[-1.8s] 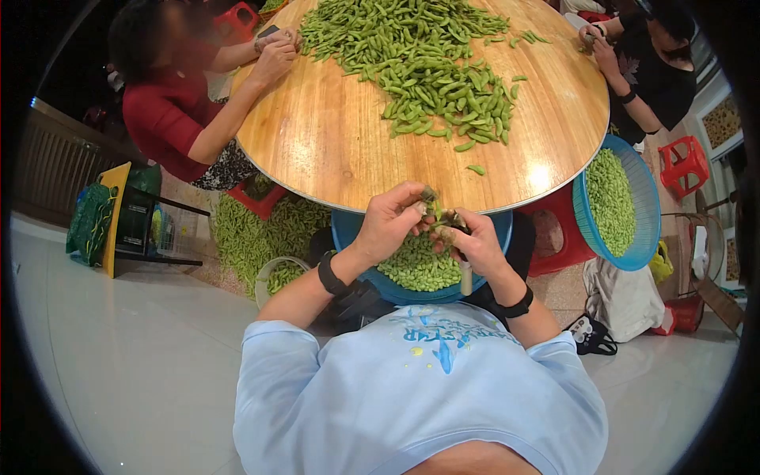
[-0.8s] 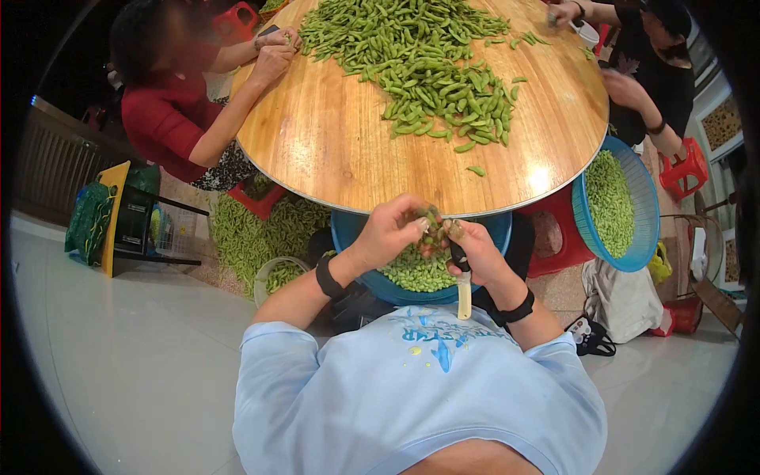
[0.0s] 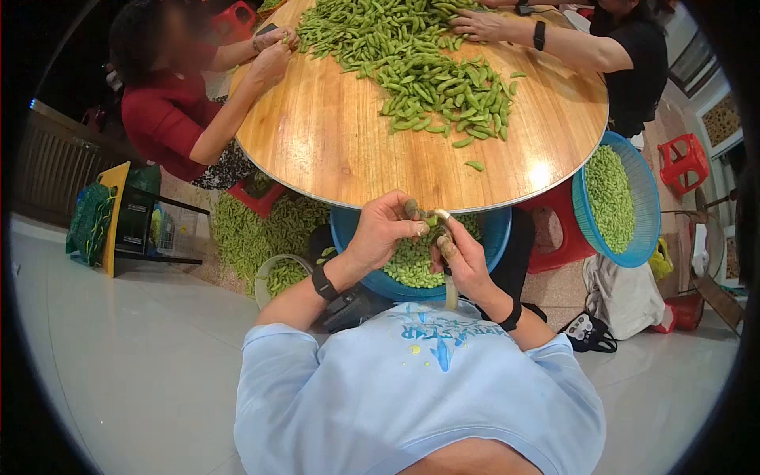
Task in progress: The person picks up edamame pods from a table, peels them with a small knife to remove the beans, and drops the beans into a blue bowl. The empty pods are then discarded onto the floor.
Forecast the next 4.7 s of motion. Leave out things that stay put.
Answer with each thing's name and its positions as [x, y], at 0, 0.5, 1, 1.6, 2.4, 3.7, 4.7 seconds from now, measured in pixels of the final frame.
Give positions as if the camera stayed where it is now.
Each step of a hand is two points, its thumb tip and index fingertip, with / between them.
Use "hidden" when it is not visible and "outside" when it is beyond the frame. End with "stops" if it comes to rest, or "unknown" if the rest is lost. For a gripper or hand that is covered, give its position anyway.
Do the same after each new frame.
small knife with cream handle: [449, 278] [449, 276] [465, 268] [464, 278] [461, 228] [470, 276] [506, 228]
left hand: [423, 227]/[418, 213] [427, 222]/[418, 211] [429, 225]/[426, 210] [430, 217]/[432, 209] [433, 215]/[435, 212] [381, 209]/[387, 200] [377, 196]/[382, 187]
right hand: [443, 241]/[431, 218] [441, 236]/[431, 209] [447, 237]/[432, 218] [455, 220]/[446, 218] [449, 221]/[454, 204] [471, 242]/[463, 237] [512, 187]/[508, 181]

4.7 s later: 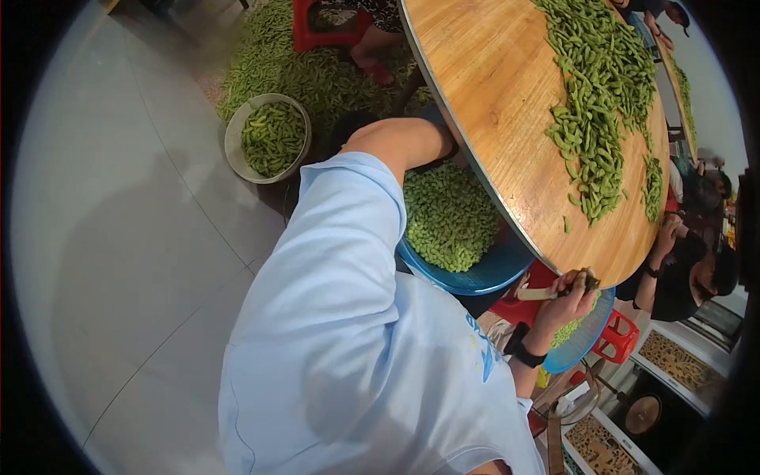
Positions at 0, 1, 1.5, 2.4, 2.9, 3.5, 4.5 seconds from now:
small knife with cream handle: [550, 292] [552, 284] [552, 285] [553, 288] [557, 293] [540, 301] [535, 281]
green edamame pod: hidden hidden hidden hidden hidden [571, 258] [540, 249]
left hand: [463, 149]/[471, 146] [449, 188]/[459, 189] [330, 131]/[330, 126] [588, 206]/[591, 205] [581, 209]/[582, 203] [573, 253]/[571, 252] [540, 245]/[537, 247]
right hand: [581, 274]/[583, 268] [583, 263]/[586, 259] [582, 264]/[584, 259] [578, 265]/[581, 260] [588, 269]/[589, 254] [571, 275]/[576, 250] [528, 269]/[549, 251]

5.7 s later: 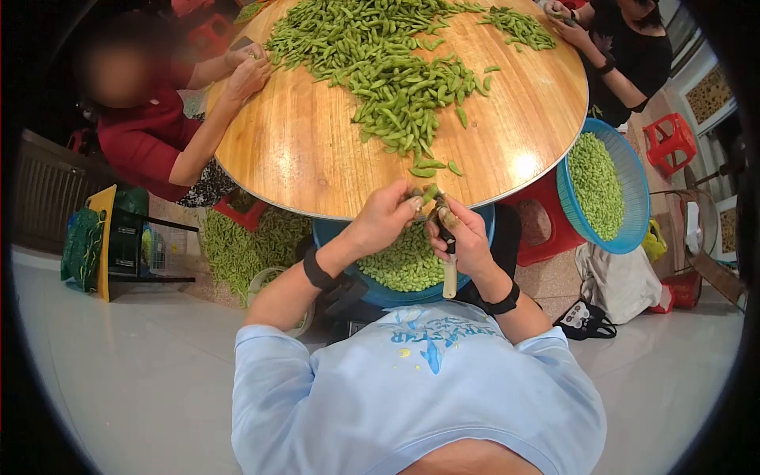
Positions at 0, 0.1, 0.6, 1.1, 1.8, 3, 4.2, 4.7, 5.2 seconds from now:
small knife with cream handle: [450, 261] [449, 263] [450, 265] [455, 276] [443, 270] [446, 229] [430, 233] [460, 272] [459, 273]
green edamame pod: [429, 195] [431, 197] [429, 204] [428, 205] [422, 203] [425, 218] [416, 228] hidden hidden
left hand: [419, 200]/[421, 201] [418, 205]/[420, 205] [415, 208]/[413, 203] [414, 210]/[424, 215] [407, 205]/[415, 212] [417, 222]/[419, 220] [408, 228]/[412, 224] [339, 233]/[344, 229] [417, 173]/[415, 163]
right hand: [445, 212]/[429, 193] [445, 214]/[426, 196] [441, 218]/[423, 201] [444, 213]/[429, 208] [431, 219]/[421, 215] [430, 228]/[433, 215] [426, 239]/[428, 220] [437, 237]/[435, 239] [456, 227]/[442, 220]

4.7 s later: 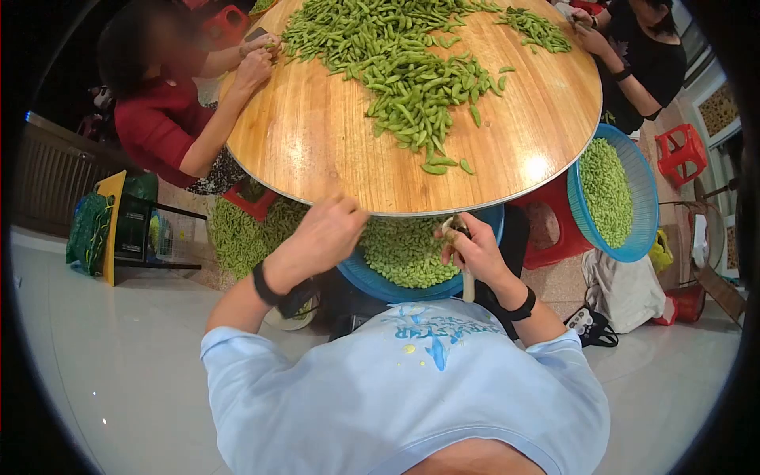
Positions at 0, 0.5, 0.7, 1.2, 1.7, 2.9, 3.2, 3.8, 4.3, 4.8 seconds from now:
small knife with cream handle: [467, 271] [466, 271] [467, 262] [463, 264] [471, 270] [479, 222] [479, 226] [455, 231] [461, 260] [461, 265]
green edamame pod: [435, 169] [436, 168] [452, 190] [449, 197] [451, 200] [452, 214] [457, 216] [434, 222] hidden hidden
green edamame pod: hidden hidden [430, 158] [430, 158] [430, 158] [430, 158] [430, 158] [430, 158] [430, 157] [447, 195]
left hand: [348, 226]/[353, 222] [428, 169]/[427, 159] [446, 197]/[444, 189] [442, 202]/[437, 192] [441, 207]/[439, 198] [446, 220]/[449, 209] [449, 219]/[447, 204] [426, 230]/[426, 224] [424, 172]/[422, 162] [437, 203]/[437, 196]
right hand: [446, 234]/[443, 236] [465, 225]/[451, 217] [469, 212]/[457, 193] [459, 218]/[444, 195] [467, 212]/[453, 204] [470, 225]/[475, 207] [463, 227]/[472, 213] [441, 235]/[444, 220] [440, 236]/[441, 236] [470, 208]/[450, 201]

